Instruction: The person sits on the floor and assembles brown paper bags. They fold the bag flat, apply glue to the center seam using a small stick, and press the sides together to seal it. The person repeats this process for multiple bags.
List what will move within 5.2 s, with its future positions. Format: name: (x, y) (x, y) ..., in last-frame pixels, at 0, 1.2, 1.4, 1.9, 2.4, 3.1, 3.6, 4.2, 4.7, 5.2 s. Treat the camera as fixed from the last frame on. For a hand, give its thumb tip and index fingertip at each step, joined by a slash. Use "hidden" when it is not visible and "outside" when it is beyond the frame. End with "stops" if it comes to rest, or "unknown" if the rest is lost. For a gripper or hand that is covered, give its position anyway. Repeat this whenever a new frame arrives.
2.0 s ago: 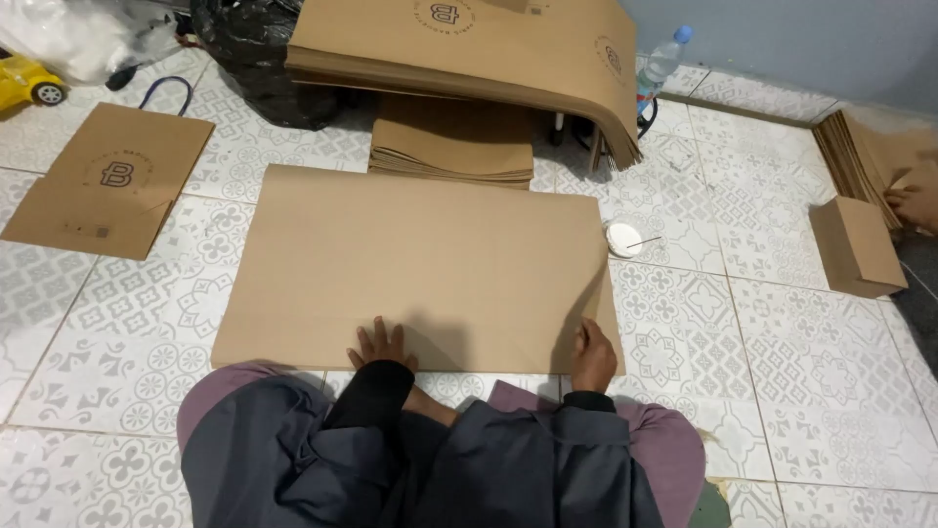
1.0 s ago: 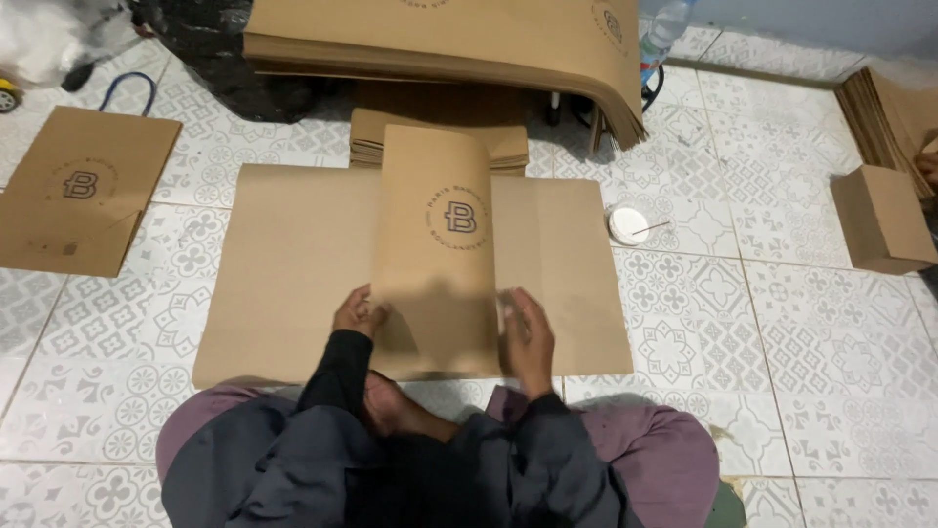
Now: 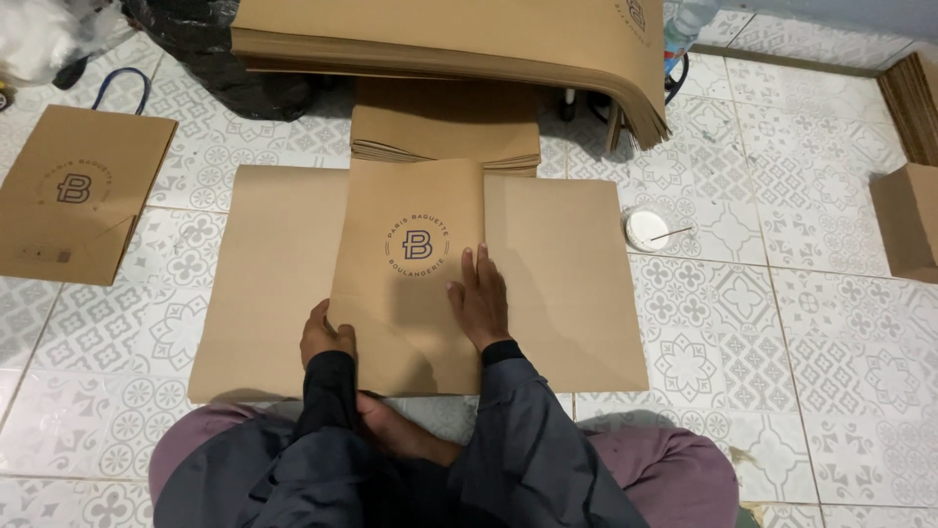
brown paper bag sheet with logo: (407, 279) (418, 276) (418, 278) (427, 277) stops
left hand: (339, 327)/(327, 304) (362, 340)/(348, 310) (378, 320)/(361, 284) (426, 240)/(405, 197) (428, 243)/(405, 207) (416, 228)/(390, 187) (418, 232)/(389, 184) stops
right hand: (452, 282)/(466, 250) (465, 288)/(482, 260) (464, 287)/(481, 259) (465, 288)/(481, 260) (473, 214)/(478, 183) (468, 215)/(477, 193) (470, 216)/(478, 193) (472, 195)/(485, 178) (471, 203)/(486, 189) (482, 268)/(493, 250)

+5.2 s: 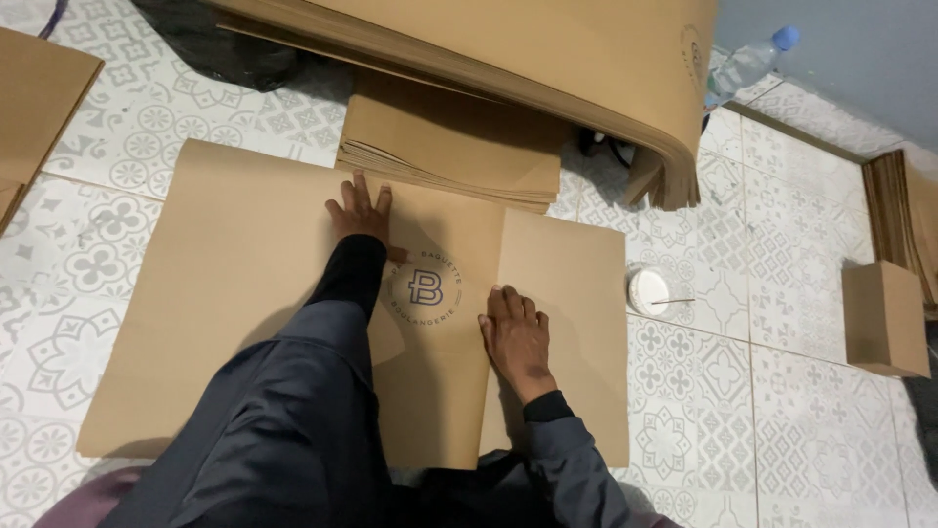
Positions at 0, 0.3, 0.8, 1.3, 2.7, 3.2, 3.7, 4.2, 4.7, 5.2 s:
brown paper bag sheet with logo: (413, 315) (410, 316) (400, 320) (398, 324) (401, 335) (397, 329) (457, 331) (453, 339) (452, 345) (482, 353)
left hand: (409, 261)/(385, 187) (396, 264)/(375, 211) (397, 388)/(359, 317) (394, 387)/(358, 318) (393, 395)/(358, 326) (394, 396)/(356, 325) (478, 409)/(467, 346) (322, 348)/(281, 322) (276, 302)/(271, 304) (321, 326)/(338, 322)
right hand: (481, 316)/(494, 294) (480, 320)/(493, 293) (484, 319)/(490, 293) (482, 351)/(493, 327) (475, 492)/(475, 464) (467, 405)/(480, 403) (598, 424)/(615, 413) (449, 412)/(463, 378) (527, 415)/(530, 383) (424, 431)/(423, 394)

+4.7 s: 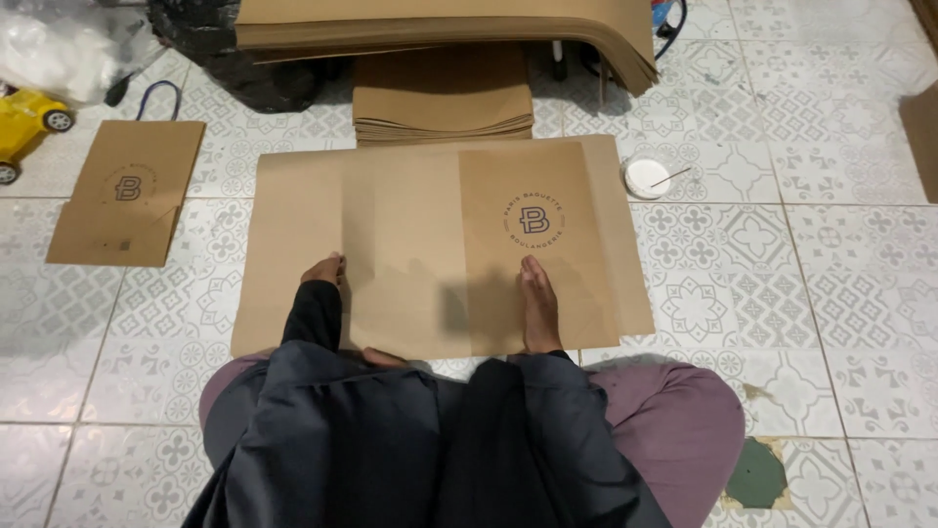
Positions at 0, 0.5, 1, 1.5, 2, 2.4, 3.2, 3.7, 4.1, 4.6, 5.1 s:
brown paper bag sheet with logo: (469, 249) (493, 247) (486, 243) (495, 245) (505, 244) stops
left hand: (338, 250)/(338, 257) (359, 240)/(377, 247) (356, 235)/(392, 237) (376, 239)/(400, 234) (438, 261)/(422, 240) (452, 258)/(428, 230) (451, 184)/(429, 157) (450, 181)/(426, 155) (451, 184)/(427, 156) (451, 181)/(428, 154) (431, 198)/(420, 172)
right hand: (526, 274)/(531, 256) (456, 315)/(451, 289) (457, 316)/(441, 283) (444, 312)/(416, 283) (450, 270)/(450, 292) (465, 264)/(479, 240) (460, 264)/(475, 237) (457, 263)/(470, 238) (458, 261)/(473, 237) (463, 269)/(474, 239) (464, 268)/(479, 240)

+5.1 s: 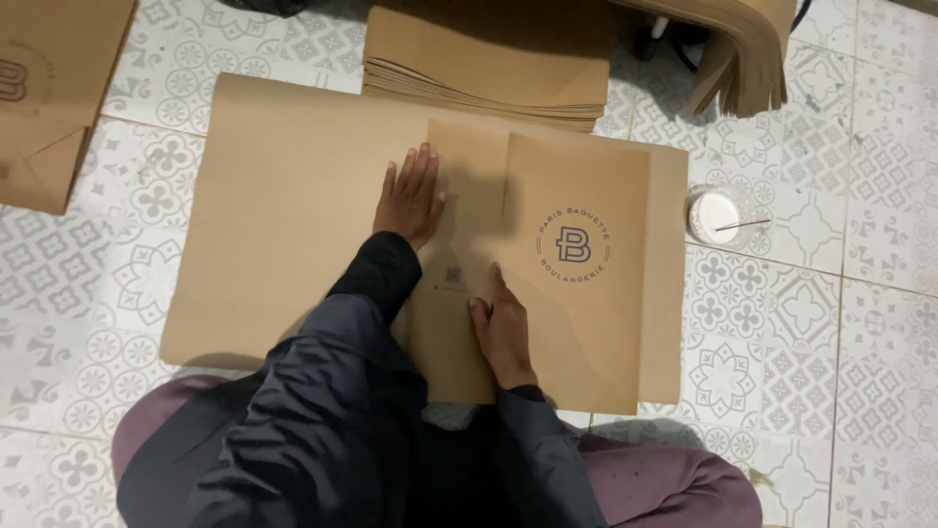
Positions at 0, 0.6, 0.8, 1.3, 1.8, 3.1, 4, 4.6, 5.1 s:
left hand: (445, 194)/(436, 155) (439, 220)/(432, 181) (436, 245)/(430, 205) (434, 286)/(423, 242) (444, 308)/(423, 243) (441, 336)/(437, 251) (443, 334)/(432, 268) (429, 398)/(430, 316) (458, 301)/(435, 253)
right hand: (475, 301)/(498, 267) (476, 302)/(495, 268) (475, 305)/(495, 270) (478, 311)/(496, 274) (474, 352)/(492, 326) (471, 368)/(489, 329) (479, 366)/(489, 321) stops

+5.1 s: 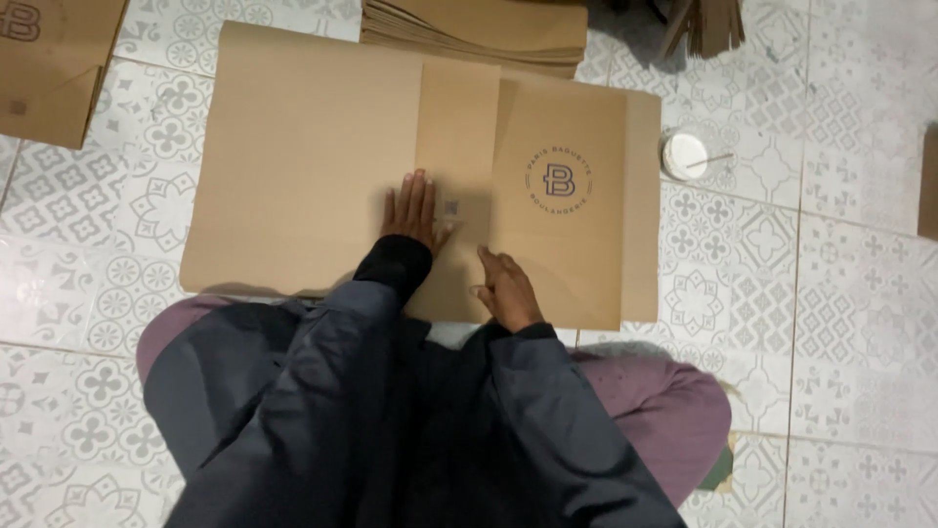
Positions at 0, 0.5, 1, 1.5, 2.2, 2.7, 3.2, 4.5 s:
brown paper bag sheet with logo: (517, 198) (519, 199) (516, 195) (511, 183) (488, 195) (487, 185) (476, 182) (475, 177)
small glue stick: (708, 161) (708, 161) (708, 161) (700, 158) (696, 179) (612, 151) (502, 84) (500, 83)
left hand: (454, 227)/(432, 184) (458, 132)/(435, 91) (496, 175)/(469, 113) (489, 232)/(483, 162) (366, 221)/(341, 151) (357, 217)/(370, 164) (368, 223)/(374, 173) (365, 219)/(373, 170)
right hand: (477, 290)/(480, 248) (478, 291)/(482, 244) (542, 215)/(542, 222) (717, 158)/(718, 148) (707, 180)/(704, 188) (615, 172)/(617, 172) (522, 87)/(523, 95) (519, 84)/(519, 91)

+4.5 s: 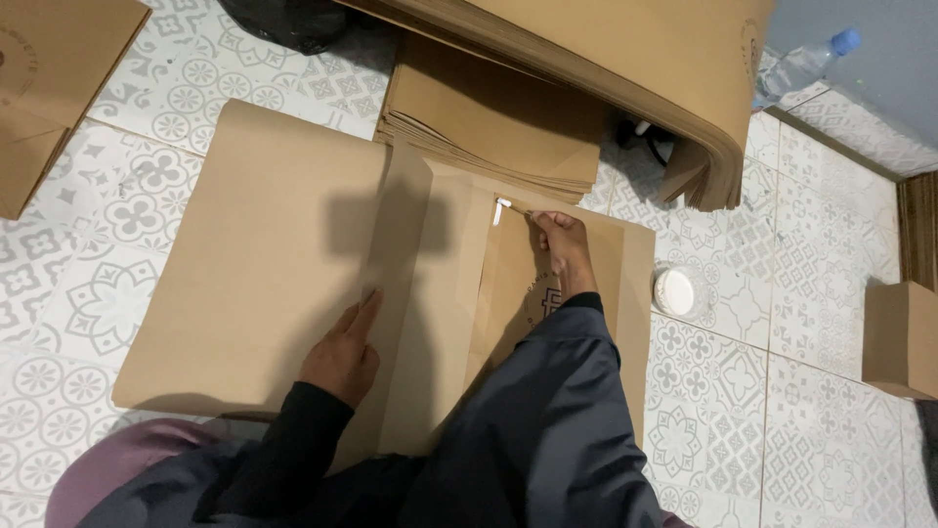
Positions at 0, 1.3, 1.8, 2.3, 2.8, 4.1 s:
brown paper bag sheet with logo: (488, 315) (482, 334) stops
small glue stick: (517, 210) (499, 306) (502, 303) (510, 260) (492, 337) (475, 350)
right hand: (535, 213)/(535, 219) (517, 303)/(519, 311) (525, 300)/(521, 303) (536, 262)/(534, 260) (522, 342)/(517, 338) (487, 363)/(487, 360)

